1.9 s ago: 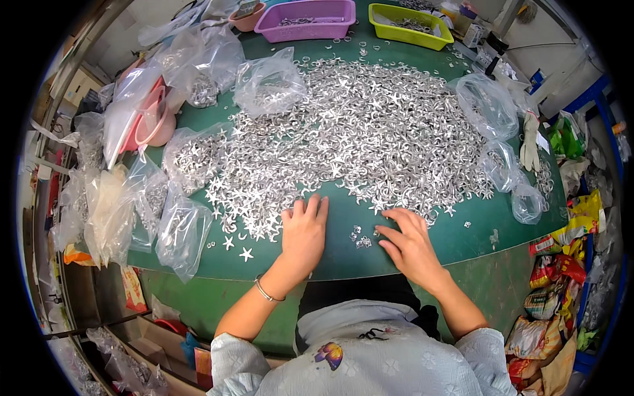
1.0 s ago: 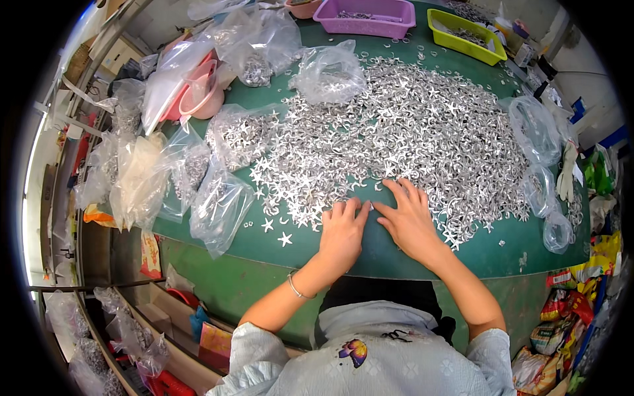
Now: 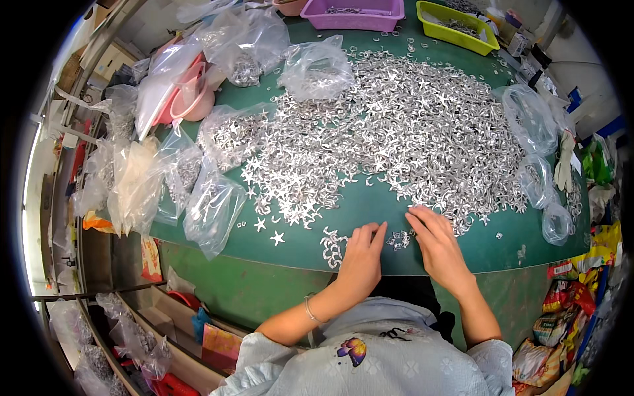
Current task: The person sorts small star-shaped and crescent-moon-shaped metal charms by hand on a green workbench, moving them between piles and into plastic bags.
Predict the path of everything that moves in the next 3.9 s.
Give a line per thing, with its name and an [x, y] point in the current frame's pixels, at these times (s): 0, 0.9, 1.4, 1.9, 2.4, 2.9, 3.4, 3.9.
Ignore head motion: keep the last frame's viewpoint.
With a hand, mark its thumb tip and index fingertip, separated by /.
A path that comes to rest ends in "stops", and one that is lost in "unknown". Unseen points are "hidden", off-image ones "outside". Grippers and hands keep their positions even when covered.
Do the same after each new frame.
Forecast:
bunch of tiny silver charms: [399, 241] [416, 248] [424, 251] [458, 247] [489, 242] [516, 237] stops
left hand: [376, 252]/[386, 225] [381, 260]/[408, 265] [392, 266]/[416, 276] [448, 259]/[468, 249] [423, 244]/[447, 232] [338, 243]/[340, 221] [334, 245]/[324, 224] [310, 222]/[306, 207]
right hand: [420, 239]/[408, 218] [385, 272]/[379, 244] [412, 280]/[409, 256] [433, 283]/[432, 265] [486, 256]/[503, 230] [424, 249]/[425, 218] [356, 227]/[346, 212] [355, 222]/[342, 204]

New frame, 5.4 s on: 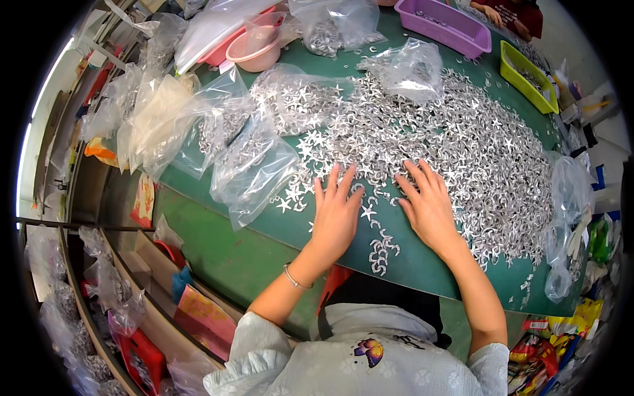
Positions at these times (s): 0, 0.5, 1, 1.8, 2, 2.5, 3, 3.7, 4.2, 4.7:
left hand: [356, 206]/[362, 189] [371, 238]/[379, 219] [376, 263]/[387, 247] [360, 242]/[373, 226] [367, 255]/[383, 240] [369, 242]/[380, 227] [375, 238]/[375, 226] [345, 222]/[352, 204] [347, 230]/[360, 209] [345, 218]/[352, 189]
right hand: [402, 199]/[400, 178] [407, 240]/[405, 218] [415, 258]/[419, 233] [400, 280]/[401, 248] [410, 283]/[414, 251] [404, 273]/[409, 238] [405, 244]/[407, 219] [377, 229]/[377, 200] [366, 219]/[365, 193] [371, 222]/[374, 192]

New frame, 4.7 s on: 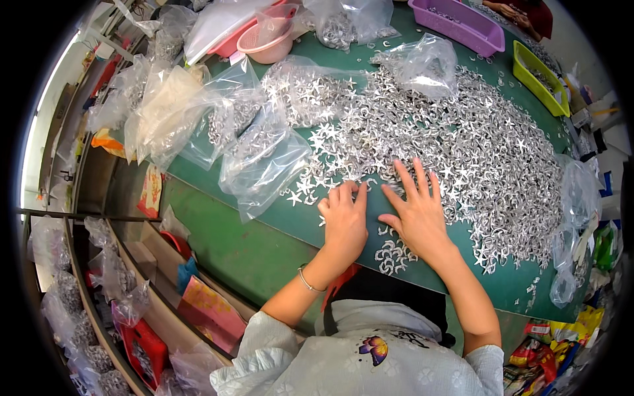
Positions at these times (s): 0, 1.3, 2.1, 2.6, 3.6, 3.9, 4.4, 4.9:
left hand: [354, 213]/[363, 184] [371, 222]/[388, 196] [377, 209]/[390, 191] [368, 226]/[386, 212] [365, 209]/[375, 178] [366, 210]/[381, 189] [368, 216]/[380, 200] [371, 197]/[379, 174]
right hand: [381, 218]/[385, 188] [402, 208]/[410, 183] [394, 228]/[400, 202] [402, 236]/[405, 207] [396, 207]/[400, 177] [397, 210]/[400, 186] [392, 198]/[399, 174] [388, 197]/[394, 177]

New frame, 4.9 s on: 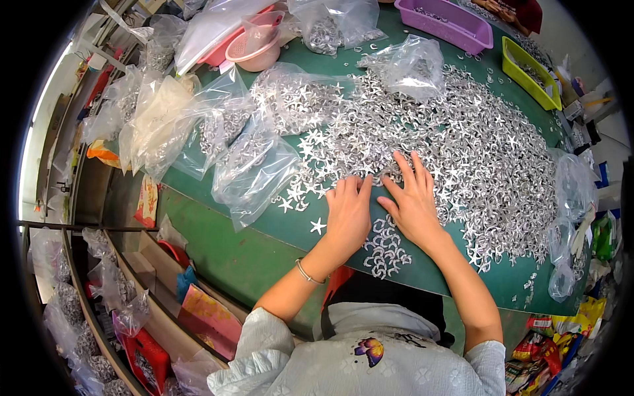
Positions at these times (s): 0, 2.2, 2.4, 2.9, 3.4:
bunch of silver crescent charms: [386, 248] [386, 248] [386, 248] [386, 248] [372, 259]
left hand: [362, 200]/[370, 177] [334, 194]/[336, 184] [358, 227]/[372, 212] [379, 292]/[392, 296] [371, 246]/[409, 271]
right hand: [379, 200]/[385, 180] [413, 232]/[388, 213] [417, 234]/[391, 213] [382, 248]/[371, 218] [376, 279]/[358, 254]

